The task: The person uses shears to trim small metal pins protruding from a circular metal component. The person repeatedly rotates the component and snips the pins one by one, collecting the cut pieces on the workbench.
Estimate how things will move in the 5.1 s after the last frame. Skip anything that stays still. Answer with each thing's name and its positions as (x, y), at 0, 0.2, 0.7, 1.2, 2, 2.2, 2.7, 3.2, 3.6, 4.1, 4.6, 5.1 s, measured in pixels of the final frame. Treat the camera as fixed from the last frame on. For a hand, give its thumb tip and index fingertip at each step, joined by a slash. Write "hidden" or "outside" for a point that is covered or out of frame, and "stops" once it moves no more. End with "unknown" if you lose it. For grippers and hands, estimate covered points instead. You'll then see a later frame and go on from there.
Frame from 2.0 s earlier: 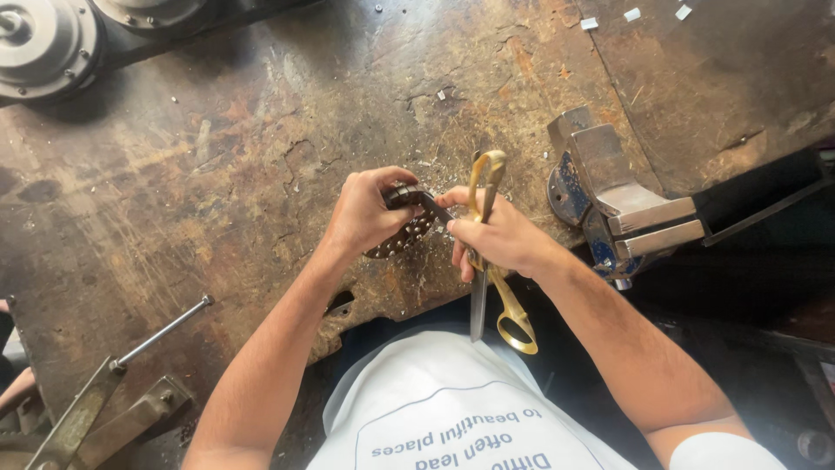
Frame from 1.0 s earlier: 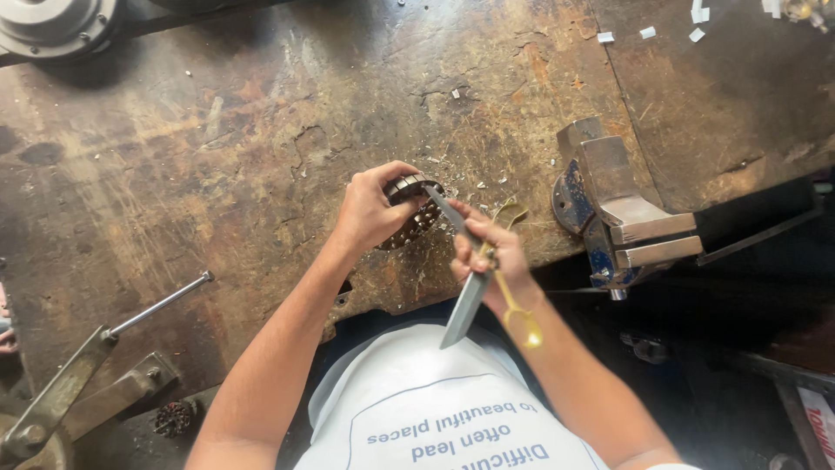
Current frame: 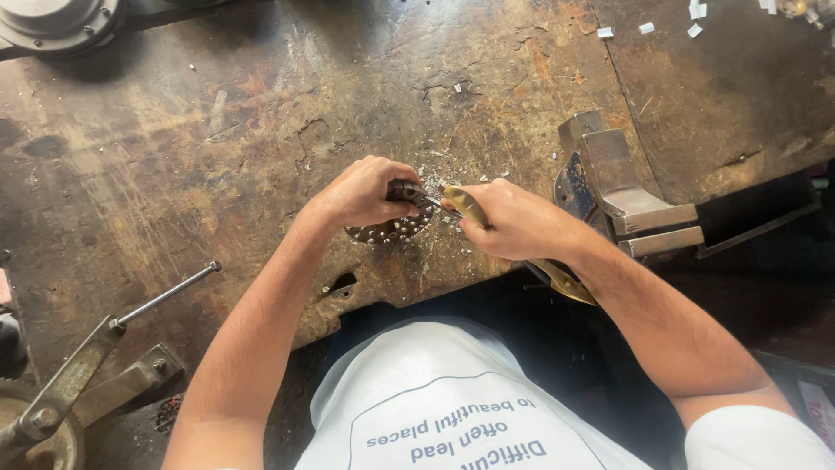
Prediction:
gold-handled shears: (502, 235) (503, 239) (513, 239) (524, 211) (504, 254) (506, 244) (499, 230) (515, 245) (511, 223) (526, 210) (500, 250) (528, 210)
round metal component with pins and shaft: (390, 213) (391, 215) (391, 212) (390, 208) (394, 207) (401, 209) (399, 210) (397, 210) (413, 204) (402, 212) stops
left hand: (414, 213)/(416, 193) (412, 214)/(413, 194) (415, 214)/(417, 192) (412, 212)/(410, 195) (410, 201)/(413, 178) (419, 195)/(407, 173) (412, 201)/(404, 179) (416, 202)/(405, 183) (429, 196)/(426, 171) (418, 212)/(422, 192) stops
right hand: (465, 222)/(447, 206) (470, 226)/(453, 210) (479, 224)/(456, 207) (475, 203)/(446, 199) (473, 244)/(445, 224) (474, 227)/(455, 202) (467, 208)/(447, 196) (477, 222)/(451, 207) (477, 203)/(484, 213) (483, 200)/(466, 191) (471, 230)/(450, 203) (476, 203)/(451, 197)

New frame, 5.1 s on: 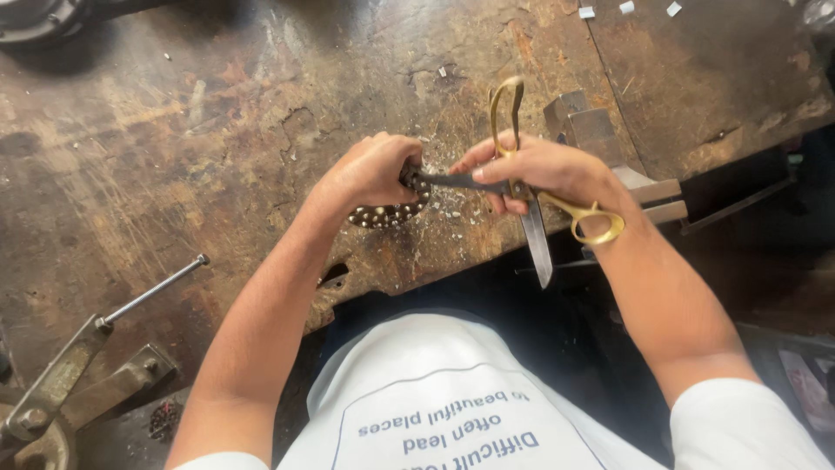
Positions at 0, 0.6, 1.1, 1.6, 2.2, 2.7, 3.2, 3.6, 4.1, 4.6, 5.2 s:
gold-handled shears: (519, 189) (520, 221) (459, 241) (453, 244) (508, 240) (501, 229) (488, 226) (507, 213) (511, 216) (504, 213) (491, 224)
round metal component with pins and shaft: (389, 197) (394, 203) (400, 197) (404, 188) (410, 190) (397, 197) (395, 199) stops
left hand: (411, 205)/(410, 181) (411, 205)/(411, 179) (404, 184)/(392, 173) (406, 180)/(390, 171) (403, 184)/(400, 158) (407, 189)/(407, 164) (409, 196)/(423, 164) (404, 195)/(419, 168) (409, 194)/(427, 168) (402, 198)/(422, 172) (401, 200)/(417, 174)
right hand: (467, 185)/(442, 181) (475, 204)/(455, 193) (433, 206)/(414, 193) (434, 210)/(410, 199) (477, 216)/(454, 195) (469, 203)/(449, 188) (463, 205)/(444, 183) (476, 195)/(455, 182) (475, 194)/(459, 180) (475, 194)/(455, 187) (462, 199)/(459, 199)

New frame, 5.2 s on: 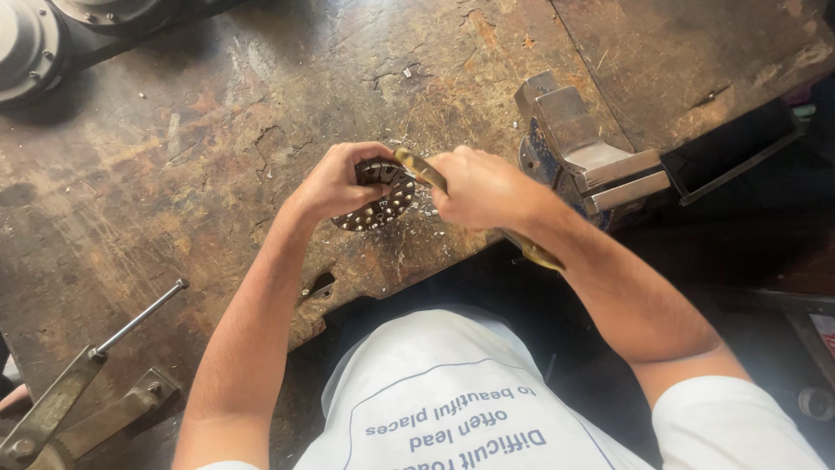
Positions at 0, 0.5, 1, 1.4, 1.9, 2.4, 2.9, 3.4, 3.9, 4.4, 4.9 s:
gold-handled shears: (476, 210) (500, 179) (502, 210) (458, 225) (464, 221) (483, 220) (482, 202) (492, 191) (489, 199) (493, 221) (479, 225)
round metal component with pins and shaft: (374, 195) (372, 188) (393, 176) (385, 183) (387, 178) (383, 182) (401, 173) (397, 175) (397, 175) (397, 175) (391, 184)
left hand: (385, 194)/(399, 166) (386, 188)/(404, 160) (383, 207)/(365, 164) (381, 197)/(369, 175) (390, 203)/(375, 187) (372, 190)/(366, 185) (399, 158)/(397, 136) (393, 157)/(393, 142) (389, 159)/(388, 146) (398, 169)/(389, 134) (395, 174)/(392, 152)
right hand: (442, 187)/(441, 188) (457, 173)/(435, 170) (476, 215)/(448, 180) (438, 213)/(408, 184) (438, 208)/(411, 186) (458, 198)/(439, 173) (449, 172)/(453, 171) (461, 165)/(447, 157) (471, 171)/(444, 155) (478, 181)/(454, 156) (454, 192)/(432, 168)

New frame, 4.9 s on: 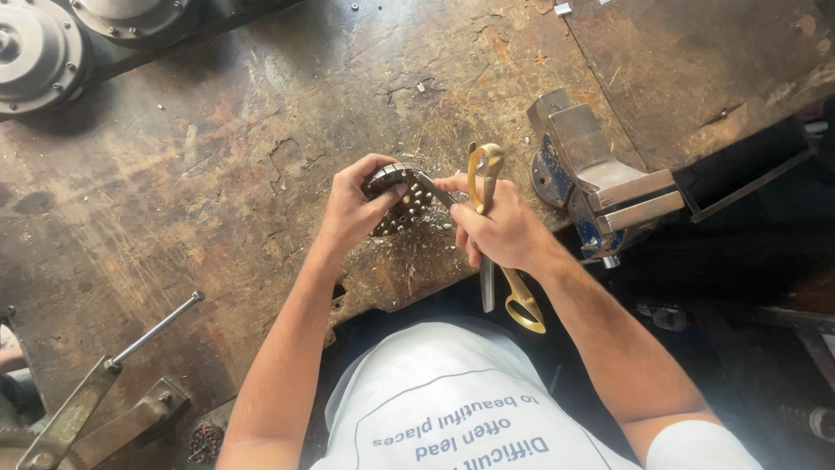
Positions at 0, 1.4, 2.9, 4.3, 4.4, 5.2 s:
gold-handled shears: (484, 242) (475, 234) (508, 207) (504, 208) (514, 213) (514, 241)
round metal component with pins and shaft: (397, 198) (402, 192) (381, 204) (385, 203) (382, 203) (392, 202)
left hand: (401, 188)/(398, 167) (405, 185)/(407, 162) (400, 200)/(411, 171) (410, 168)/(408, 169) (410, 165)/(407, 165) (418, 192)/(398, 186)
right hand: (459, 208)/(437, 184) (440, 198)/(423, 178) (473, 199)/(443, 188) (463, 193)/(444, 180) (473, 209)/(451, 203) (479, 224)/(455, 202)

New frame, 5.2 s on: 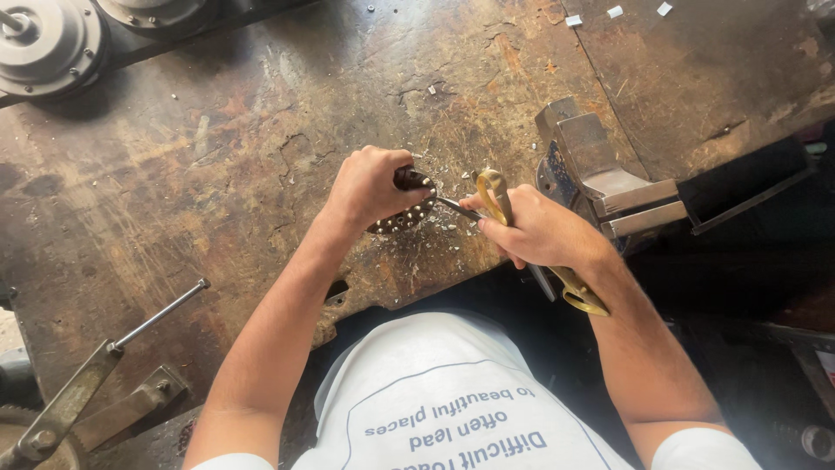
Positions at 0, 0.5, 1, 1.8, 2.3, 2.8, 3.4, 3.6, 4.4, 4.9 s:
gold-handled shears: (518, 240) (519, 246) (454, 241) (420, 250) (435, 242) (426, 240) (433, 249) (429, 252) (469, 252) (471, 234)
round metal component with pins and shaft: (399, 200) (387, 200) (383, 197) (377, 196) (380, 196) (381, 195) (381, 199) (386, 199) (390, 196) (397, 192)
left hand: (425, 191)/(406, 184) (397, 175)/(398, 174) (352, 183)/(359, 176) (342, 180)/(352, 178) (346, 180)/(352, 171) (348, 179)/(352, 174) (347, 193)/(350, 184) (353, 192)/(357, 184) (363, 196)/(366, 180) (381, 180)/(384, 171)
right hand: (484, 222)/(461, 201) (496, 229)/(472, 201) (434, 216)/(407, 190) (409, 220)/(383, 196) (416, 216)/(392, 196) (413, 214)/(388, 198) (415, 220)/(393, 207) (412, 219)/(392, 206) (456, 216)/(434, 196) (448, 198)/(429, 183)

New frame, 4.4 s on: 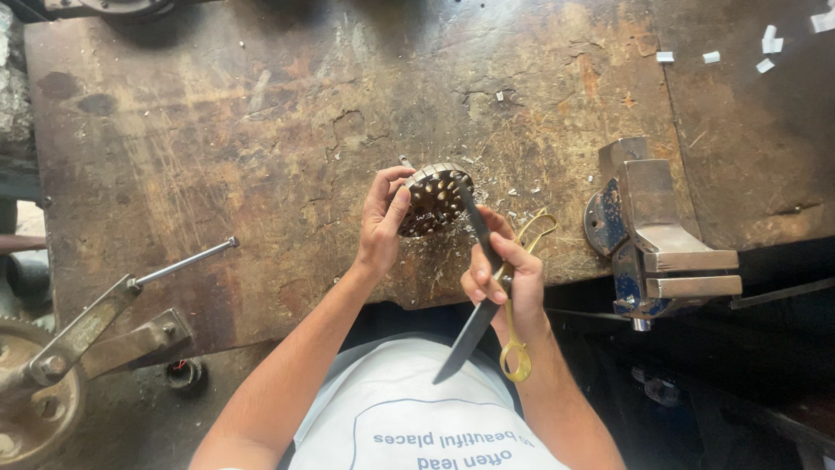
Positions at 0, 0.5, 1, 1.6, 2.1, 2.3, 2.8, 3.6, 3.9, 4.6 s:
gold-handled shears: (502, 278) (509, 260) (516, 238) (535, 236) (537, 240) (534, 232) (558, 216) (541, 254) (535, 259) (481, 269)
round metal component with pins and shaft: (433, 200) (442, 198) (437, 201) (439, 203) (412, 201) (413, 203) (416, 207) (420, 207) (425, 204) (431, 205)
left hand: (406, 193)/(413, 177) (428, 182)/(433, 172) (431, 177)/(436, 174) (432, 177)/(435, 174) (455, 177)/(448, 174) (457, 179)/(444, 182) (451, 185)/(443, 189) (394, 206)/(405, 162) (408, 209)/(404, 182) (420, 208)/(419, 195)
right hand: (497, 237)/(480, 212) (494, 218)/(477, 197) (488, 200)/(472, 182) (512, 198)/(484, 186) (500, 212)/(481, 198) (494, 208)/(478, 202) (505, 208)/(488, 202) (506, 233)/(488, 214) (500, 242)/(483, 227) (456, 235)/(444, 213)

